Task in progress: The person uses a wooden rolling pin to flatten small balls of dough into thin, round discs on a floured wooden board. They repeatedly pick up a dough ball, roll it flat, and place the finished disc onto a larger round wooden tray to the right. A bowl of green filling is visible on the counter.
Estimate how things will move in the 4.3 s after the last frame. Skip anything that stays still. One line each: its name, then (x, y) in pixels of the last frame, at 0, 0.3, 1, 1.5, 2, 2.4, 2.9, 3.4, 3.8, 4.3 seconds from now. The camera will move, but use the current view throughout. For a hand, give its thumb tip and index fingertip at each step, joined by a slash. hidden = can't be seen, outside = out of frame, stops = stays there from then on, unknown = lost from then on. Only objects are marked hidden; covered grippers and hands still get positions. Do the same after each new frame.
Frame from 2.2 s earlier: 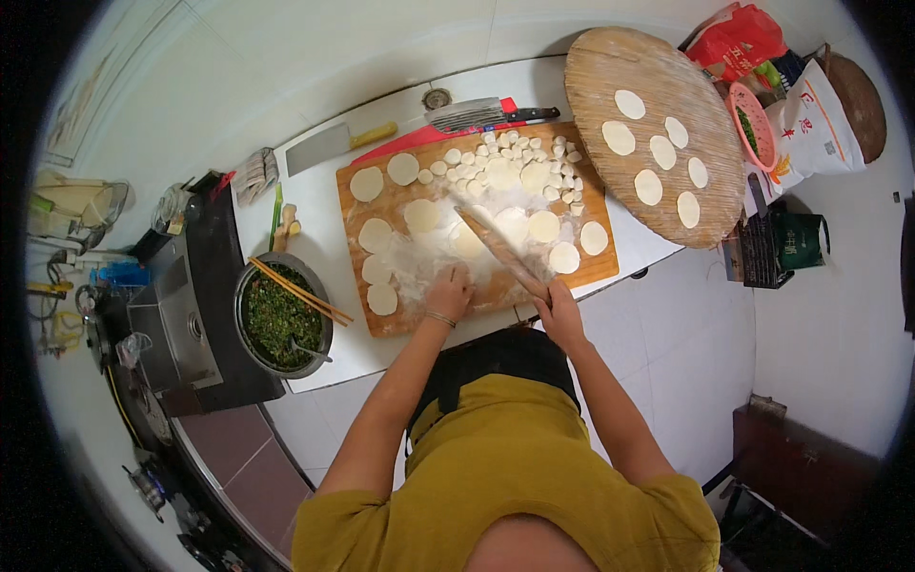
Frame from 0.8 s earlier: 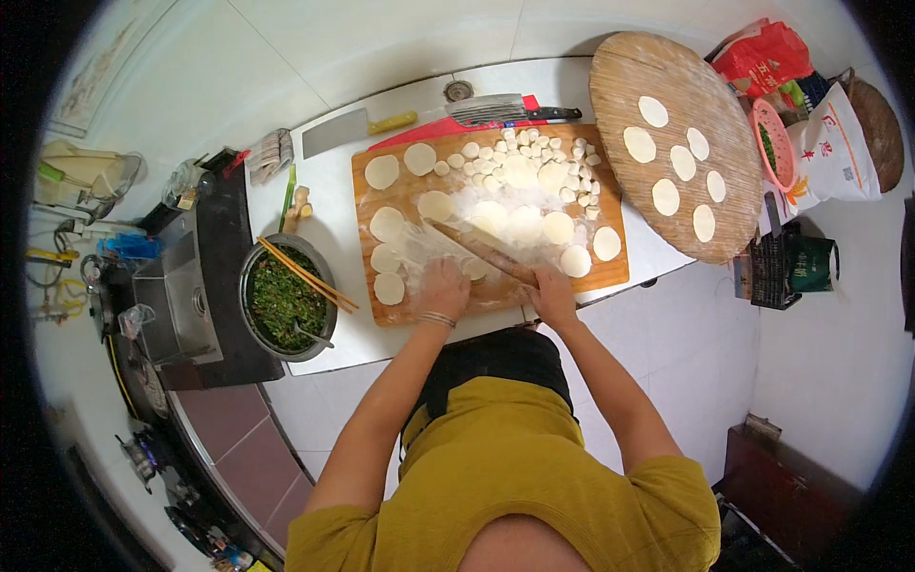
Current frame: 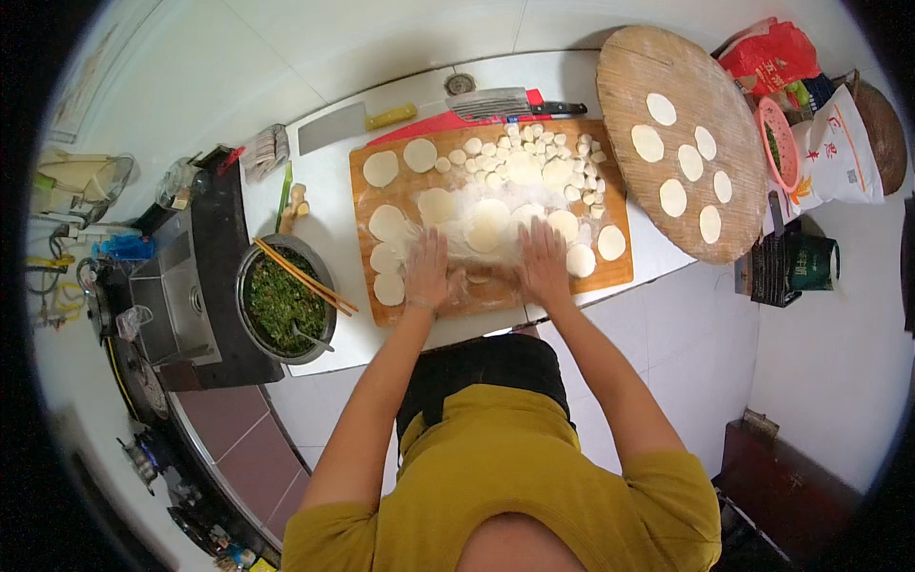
wooden rolling pin: (490, 267) (494, 264) (494, 284) (484, 269) (523, 263) (516, 254) (506, 253) (493, 269) (488, 265) (491, 277)
dough piece: (478, 272) (477, 270) (481, 267) (480, 283) (422, 256) (452, 271) (476, 271) stops
right hand: (515, 266)/(522, 230) (510, 250)/(519, 214) (507, 290)/(511, 262) (514, 291)/(513, 282) (536, 280)/(533, 284) (537, 284)/(539, 274) (530, 285)/(535, 268) (519, 265)/(526, 230) (511, 262)/(520, 226) (505, 281)/(508, 251)

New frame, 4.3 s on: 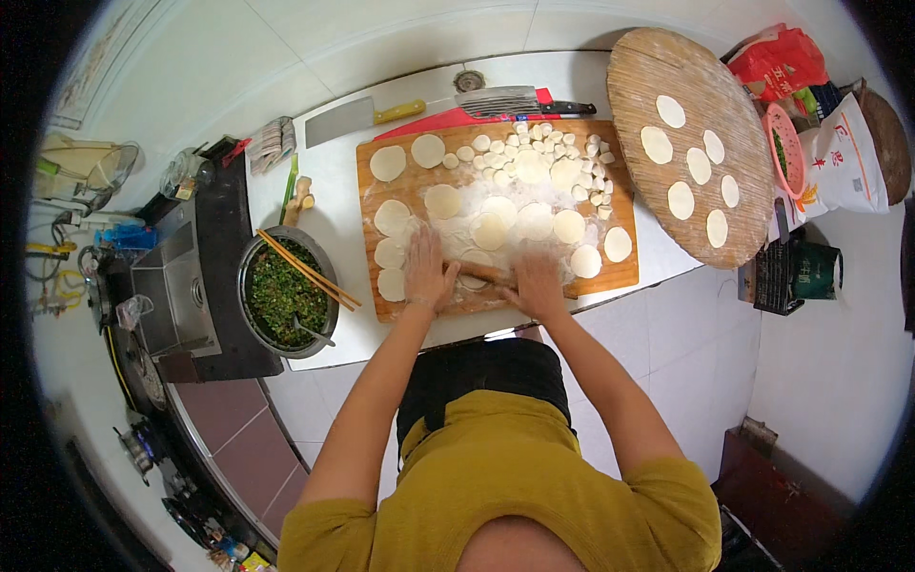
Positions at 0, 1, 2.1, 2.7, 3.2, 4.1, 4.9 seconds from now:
wooden rolling pin: (496, 276) (490, 257) (524, 236) (569, 245) (580, 248) (638, 257) (593, 250)
dough piece: (476, 270) (478, 275) (481, 269) (474, 269) (480, 241) (631, 93) (631, 93)
left hand: (453, 260)/(431, 227) (452, 267)/(428, 234) (474, 274)/(468, 252) (466, 263)/(458, 256) (476, 258)/(473, 250) (541, 142)/(534, 137) (469, 166)/(462, 162)
right hand: (510, 280)/(514, 250) (499, 252)/(500, 219) (551, 275)/(560, 263) (586, 299)/(596, 286) (595, 293)/(604, 282) (644, 302)/(651, 291) (602, 313)/(612, 301)

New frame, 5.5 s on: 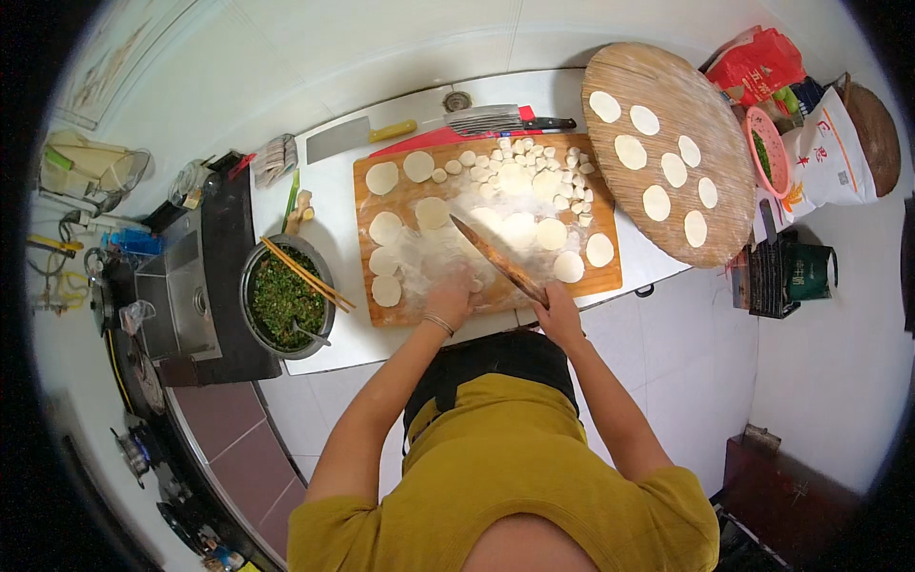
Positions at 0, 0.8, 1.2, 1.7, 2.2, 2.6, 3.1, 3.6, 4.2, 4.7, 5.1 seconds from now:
wooden rolling pin: (508, 267) (481, 277) (487, 278) (487, 278) (498, 273) (527, 257) (521, 262) (516, 262) (480, 285) (485, 270) (485, 270)
dough piece: (469, 282) (471, 283) (472, 286) (475, 283) (494, 290) (490, 293) (435, 264) (446, 266) (474, 280) stops
left hand: (479, 299)/(471, 269) (447, 291)/(431, 256) (449, 283)/(429, 250) (449, 274)/(427, 248) (481, 287)/(477, 267) (488, 306)/(498, 297) (446, 271)/(439, 262) (469, 283)/(452, 252) (451, 299)/(436, 263) (455, 277)/(433, 242) (451, 273)/(432, 240)
right hand: (534, 301)/(545, 295) (507, 283)/(511, 254) (508, 269)/(517, 235) (520, 300)/(525, 284) (528, 306)/(533, 292) (545, 300)/(553, 290) (541, 302)/(550, 293) (539, 306)/(549, 298) (507, 296)/(511, 273) (510, 274)/(516, 240) (508, 271)/(515, 241)

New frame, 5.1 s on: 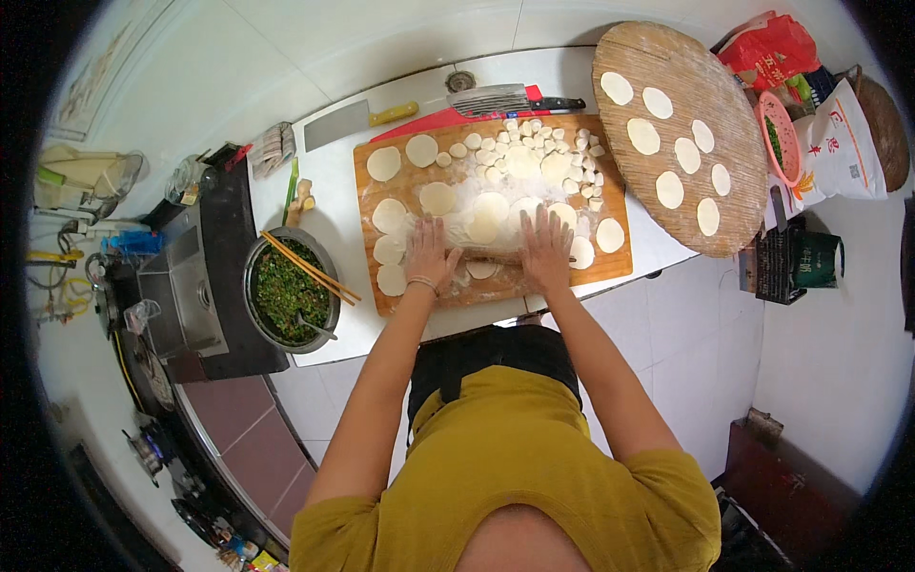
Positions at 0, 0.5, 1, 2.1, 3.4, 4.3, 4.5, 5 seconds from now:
wooden rolling pin: (493, 255) (491, 266) (485, 283) (508, 267) (519, 255) (493, 260) (496, 275) (590, 264)
right hand: (516, 256)/(524, 225) (525, 268)/(530, 236) (523, 289)/(520, 262) (546, 273)/(543, 261) (560, 270)/(559, 255) (513, 259)/(518, 226) (528, 281)/(525, 260) (616, 301)/(626, 289)

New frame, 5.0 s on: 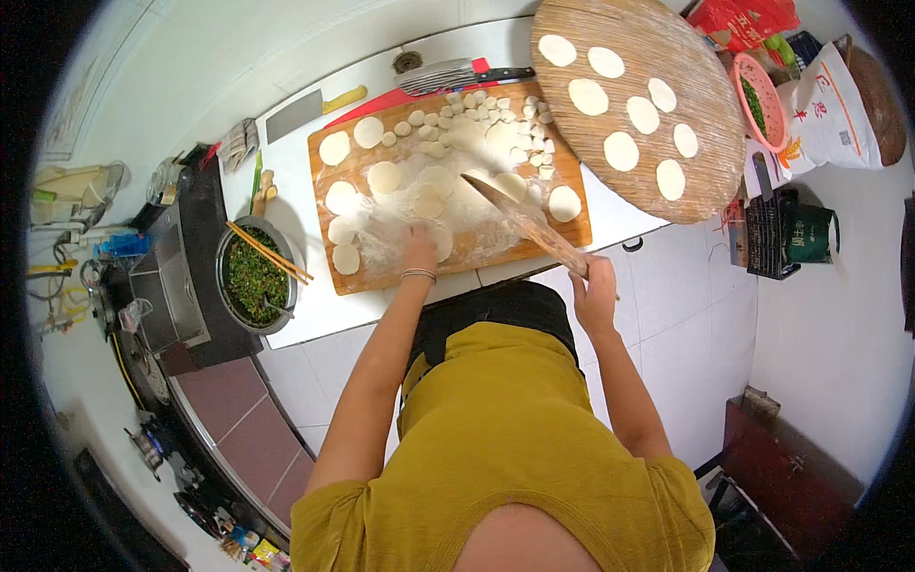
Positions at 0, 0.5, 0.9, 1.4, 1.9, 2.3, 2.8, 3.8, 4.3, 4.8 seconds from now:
wooden rolling pin: (540, 235) (589, 230) (614, 227) (649, 218) (627, 200) (570, 201) (539, 214) (656, 228) (674, 234) (548, 192)
dough piece: (435, 242) (428, 238) (484, 206) (631, 63) (644, 62) stops
thin dough disc: (427, 204) (427, 204) (427, 204) (427, 204) (427, 204) (427, 204) (421, 198) (653, 189) (707, 188) (707, 188)
left hand: (430, 245)/(423, 227) (423, 232)/(416, 229) (468, 198)/(469, 189) (612, 55)/(606, 49) (440, 135)/(439, 133) (408, 213)/(401, 197) (430, 211)/(426, 202) (642, 176)/(641, 172) (653, 158)/(654, 151) (426, 202)/(419, 191)
right hand: (571, 273)/(581, 260) (613, 285)/(621, 274) (633, 281)/(641, 269) (659, 277)/(667, 266) (645, 260)/(653, 247) (604, 251)/(611, 237) (564, 273)/(576, 259) (657, 292)/(666, 283) (672, 295)/(681, 288) (583, 246)/(593, 230)

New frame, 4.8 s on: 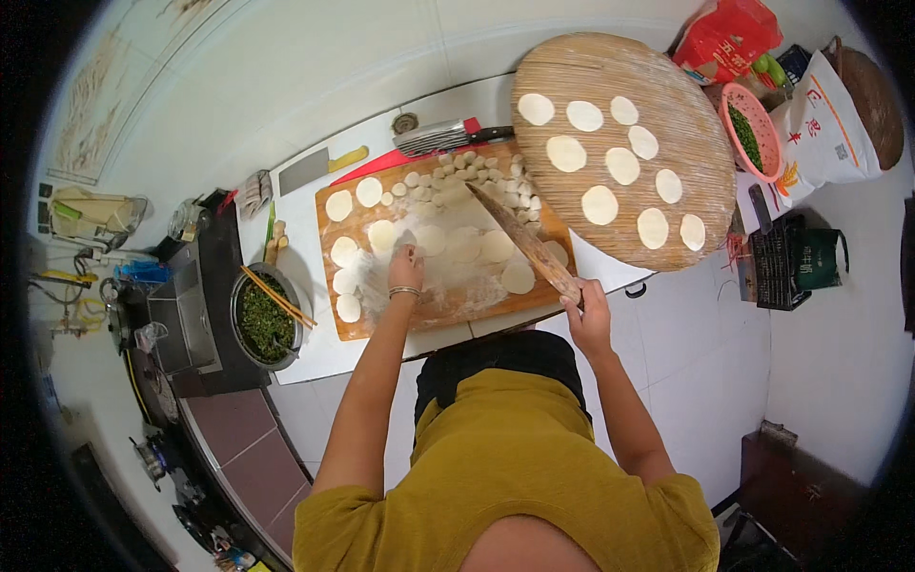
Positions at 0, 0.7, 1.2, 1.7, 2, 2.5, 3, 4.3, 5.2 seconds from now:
wooden rolling pin: (530, 249) (520, 271) (562, 273) (643, 273) (679, 291) (624, 253) (523, 257) (436, 299) (455, 274)
thin dough disc: (429, 239) (434, 238) (437, 230) (625, 195) (699, 185) stops
small dough ball: hidden hidden hidden hidden hidden hidden (421, 205) (431, 301) (435, 293)
left hand: (423, 257)/(417, 247) (428, 239)/(419, 231) (427, 228)/(429, 225) (614, 184)/(617, 179) (687, 173)/(686, 170) (524, 187)/(522, 182) (432, 228)/(429, 207) (411, 320)/(395, 287) (441, 301)/(436, 279)
right hand: (565, 299)/(575, 283) (542, 330)/(552, 319) (582, 327)/(593, 315) (644, 332)/(654, 323) (670, 348)/(678, 343) (639, 309)/(647, 299) (552, 309)/(562, 294) (465, 305)/(465, 272) (495, 296)/(503, 285)

